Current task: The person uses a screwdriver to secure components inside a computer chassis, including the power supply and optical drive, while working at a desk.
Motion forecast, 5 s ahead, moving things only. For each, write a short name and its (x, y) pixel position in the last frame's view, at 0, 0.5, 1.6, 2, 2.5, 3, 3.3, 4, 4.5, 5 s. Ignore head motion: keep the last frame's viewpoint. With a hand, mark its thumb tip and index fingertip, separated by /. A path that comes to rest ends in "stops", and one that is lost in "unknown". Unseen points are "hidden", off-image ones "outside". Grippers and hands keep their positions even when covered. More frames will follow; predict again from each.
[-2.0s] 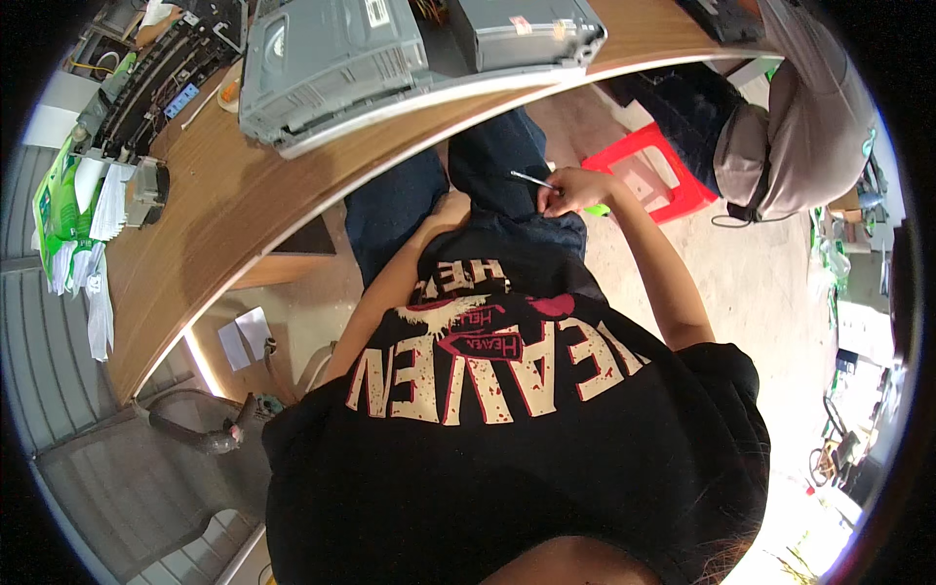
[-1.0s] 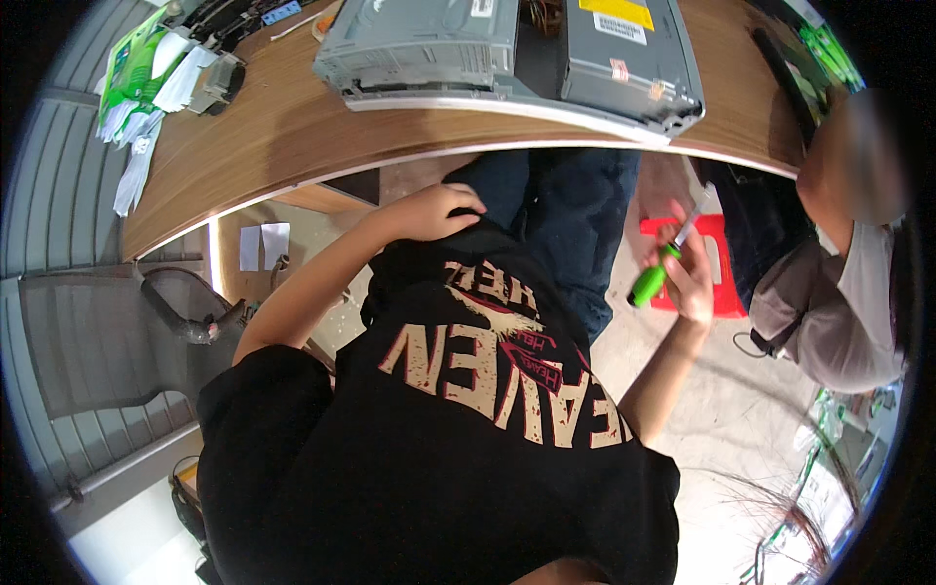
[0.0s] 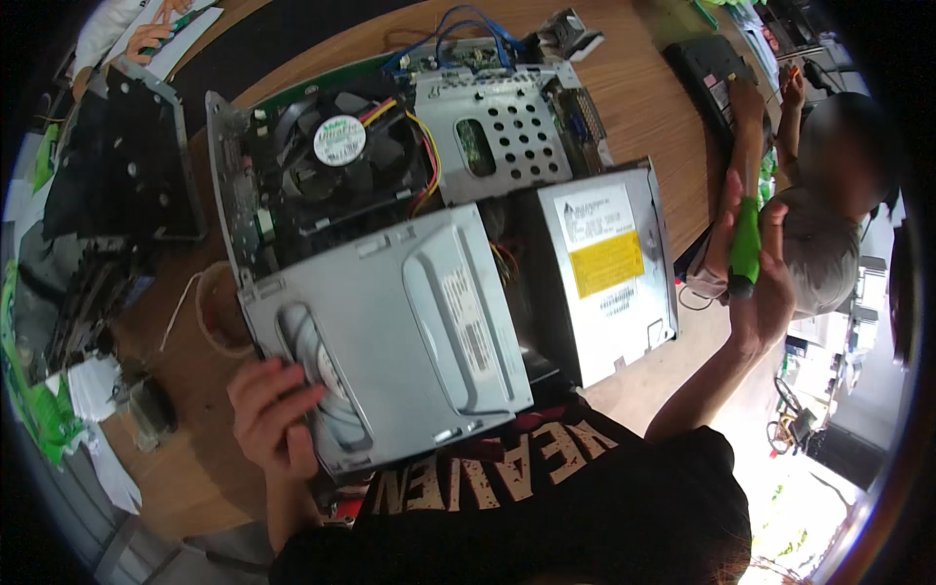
green-handled screwdriver: (747, 227) (751, 168) (706, 173) (728, 183) (640, 82) (534, 88) (427, 95) (222, 178) (205, 207) (243, 145)
left hand: (297, 425)/(308, 388) (322, 435)/(341, 380) (217, 346)/(191, 317) (319, 384)/(317, 355) (185, 353)/(223, 347) (214, 330)/(237, 315) (235, 319)/(246, 305) (225, 318)/(235, 310) (237, 309)/(235, 298) (278, 191)/(278, 147)
right hand: (765, 255)/(769, 206) (768, 179)/(740, 121) (725, 185)/(698, 170) (751, 196)/(725, 175) (700, 48)/outside outside outside (235, 175)/(190, 79) (234, 203)/(193, 177) (228, 169)/(203, 161)

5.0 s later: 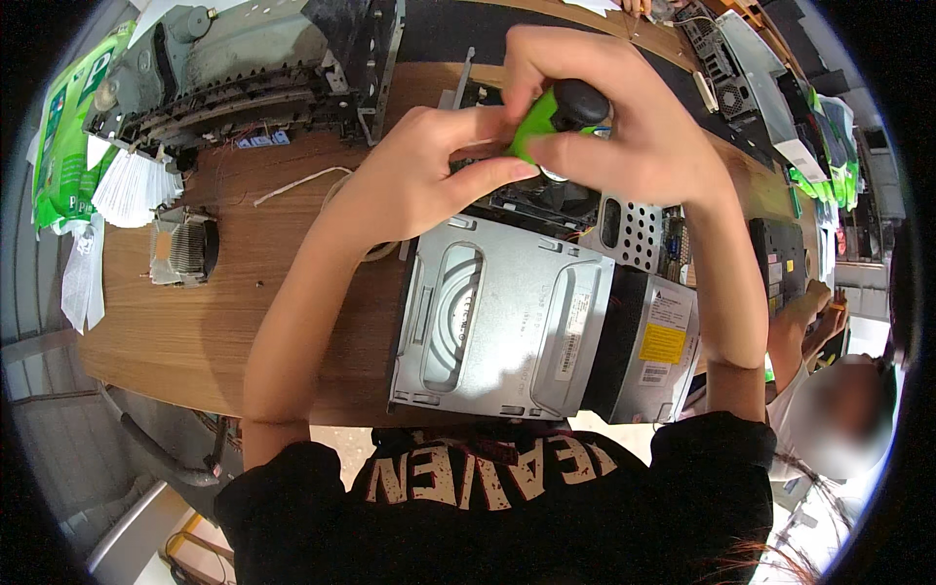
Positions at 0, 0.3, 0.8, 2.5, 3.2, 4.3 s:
green-handled screwdriver: (538, 129) (531, 134) (512, 165) (523, 165) (537, 156) (548, 140)
left hand: (527, 177)/(532, 142) (519, 171)/(525, 143) (506, 193)/(510, 164) (515, 206)/(521, 147) (529, 209)/(520, 160) (511, 201)/(524, 152)
right hand: (546, 143)/(527, 119) (504, 22)/(510, 106) (511, 43)/(503, 112) (545, 197)/(519, 120) (550, 240)/(516, 125) (618, 177)/(548, 106)

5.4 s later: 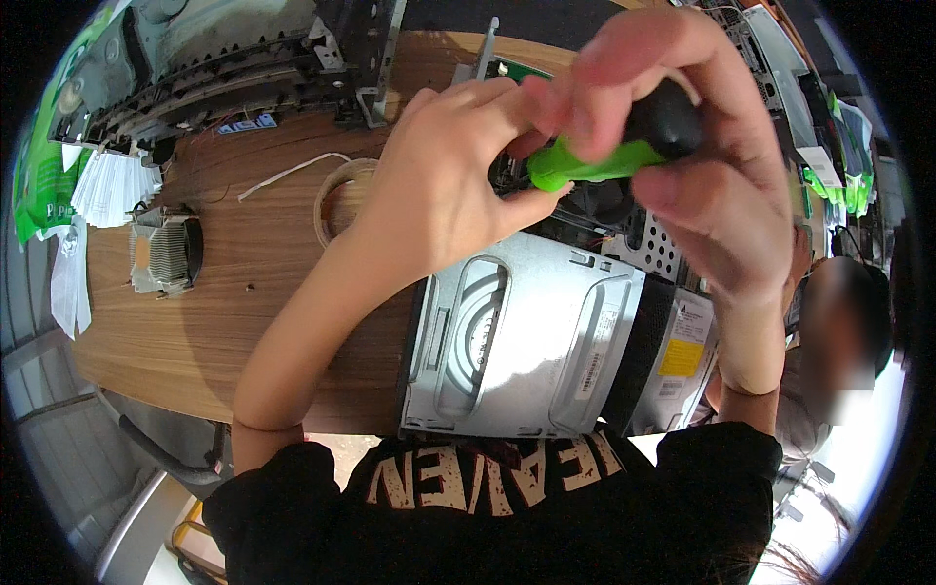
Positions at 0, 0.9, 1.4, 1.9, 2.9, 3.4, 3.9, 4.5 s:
green-handled screwdriver: (573, 162) (554, 143) (562, 156) (530, 117) (532, 146) (533, 124) (557, 120) (692, 119)
left hand: (557, 189)/(549, 133) (526, 186)/(525, 143) (536, 180)/(521, 152) (528, 161)/(500, 136) (516, 187)/(510, 142) (527, 180)/(510, 138) (523, 164)/(506, 133) (485, 165)/(489, 145)
right hand: (588, 106)/(560, 10) (596, 168)/(545, 90) (577, 37)/(545, 108) (524, 91)/(572, 41) (576, 192)/(490, 124) (563, 127)/(528, 71) (540, 146)/(562, 44) (697, 117)/(765, 31)

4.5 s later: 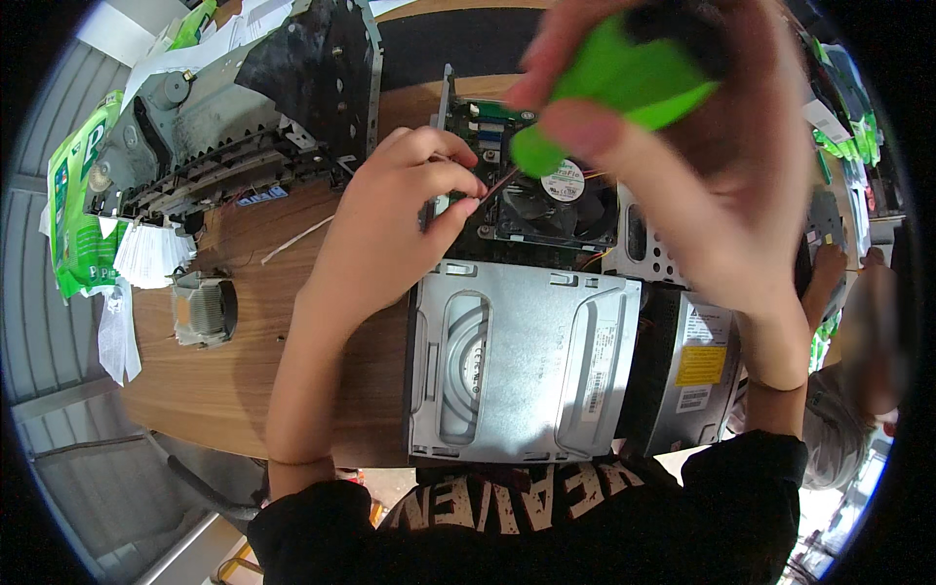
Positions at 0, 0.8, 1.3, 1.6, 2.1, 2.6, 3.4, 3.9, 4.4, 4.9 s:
green-handled screwdriver: (573, 120) (827, 356) (818, 397) (796, 372) (751, 374) (740, 370) (724, 373) (734, 373) (750, 368) (650, 166)
left hand: (469, 210)/(469, 190) (432, 222)/(429, 193) (380, 164)/(413, 114) (401, 190)/(410, 157) (442, 223)/(422, 198) (444, 220)/(426, 197) (439, 223)/(431, 197) (466, 231)/(458, 214) (481, 207)/(466, 204) (476, 86)/(491, 79)
right hand: (578, 116)/outside (865, 380)/(870, 337) (820, 391)/(836, 374) (818, 382)/(839, 369) (798, 386)/(815, 352) (789, 377)/(805, 346) (775, 371)/(790, 338) (778, 367)/(790, 333) (790, 363)/(795, 327) unknown

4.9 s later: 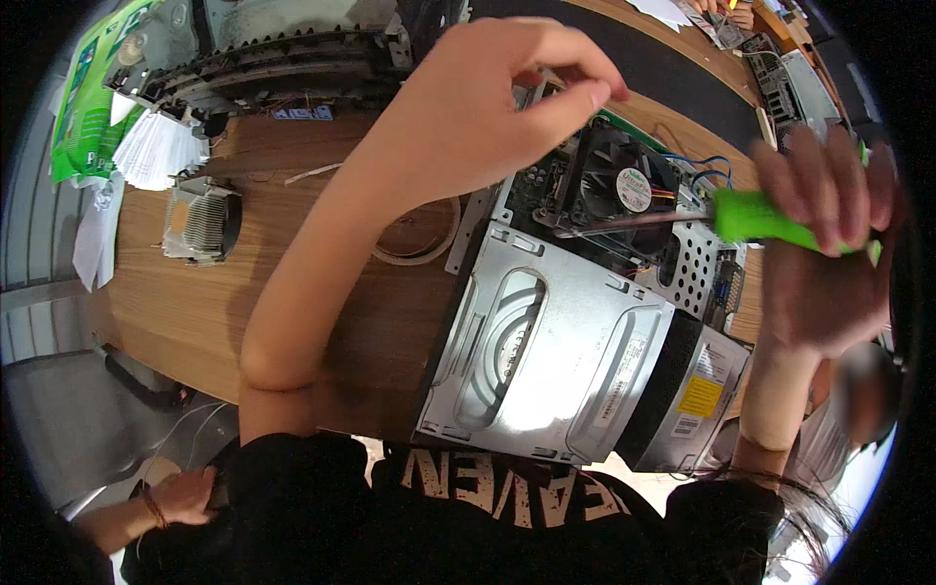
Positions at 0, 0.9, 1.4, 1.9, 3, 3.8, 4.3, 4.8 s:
green-handled screwdriver: (739, 216) (596, 175) (575, 176) (611, 155) (637, 140) (640, 166) (632, 157) (631, 151)
left hand: (604, 81)/(613, 80) (577, 198)/(585, 162) (561, 198)/(566, 164) (572, 192)/(575, 157) (645, 207)/(655, 144) (601, 215)/(636, 147) (636, 226)/(656, 168) (641, 219)/(652, 158)

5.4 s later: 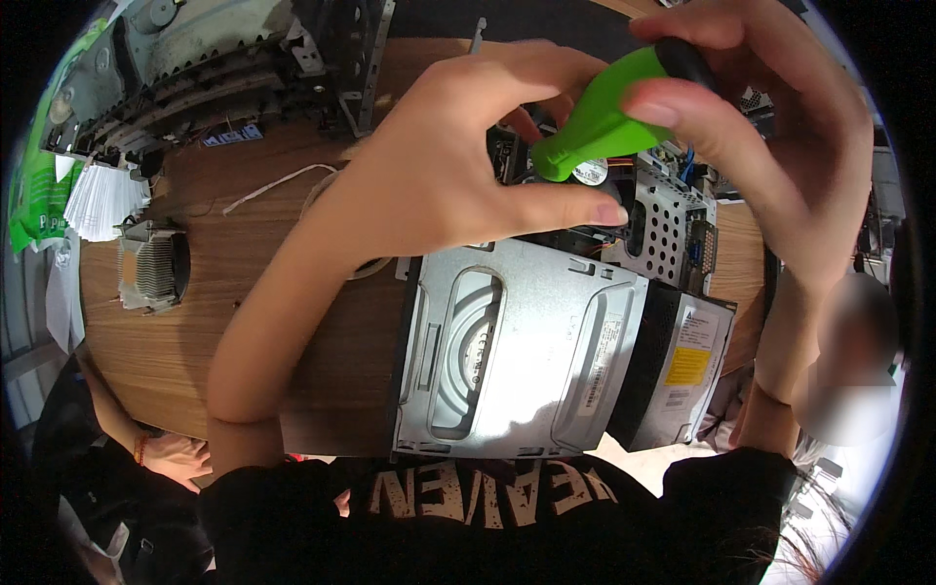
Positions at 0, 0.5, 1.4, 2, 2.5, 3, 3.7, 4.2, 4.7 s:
green-handled screwdriver: (592, 129) (582, 105) (589, 134) (591, 125) (579, 123) (562, 105) (556, 129) (833, 309) (684, 414)
left hand: (580, 190)/(602, 91) (572, 177)/(582, 93) (549, 185)/(563, 89) (559, 204)/(578, 110) (562, 196)/(586, 86) (516, 172)/(527, 108) (516, 176)/(538, 119) (436, 206)/(440, 118) (414, 379)/(361, 229)
right hand: (647, 120)/(732, 103) (647, 143)/(714, 90) (594, 86)/(659, 50) (584, 202)/(646, 93) (622, 206)/(668, 101) (647, 198)/(672, 103) (649, 145)/(683, 69) unknown

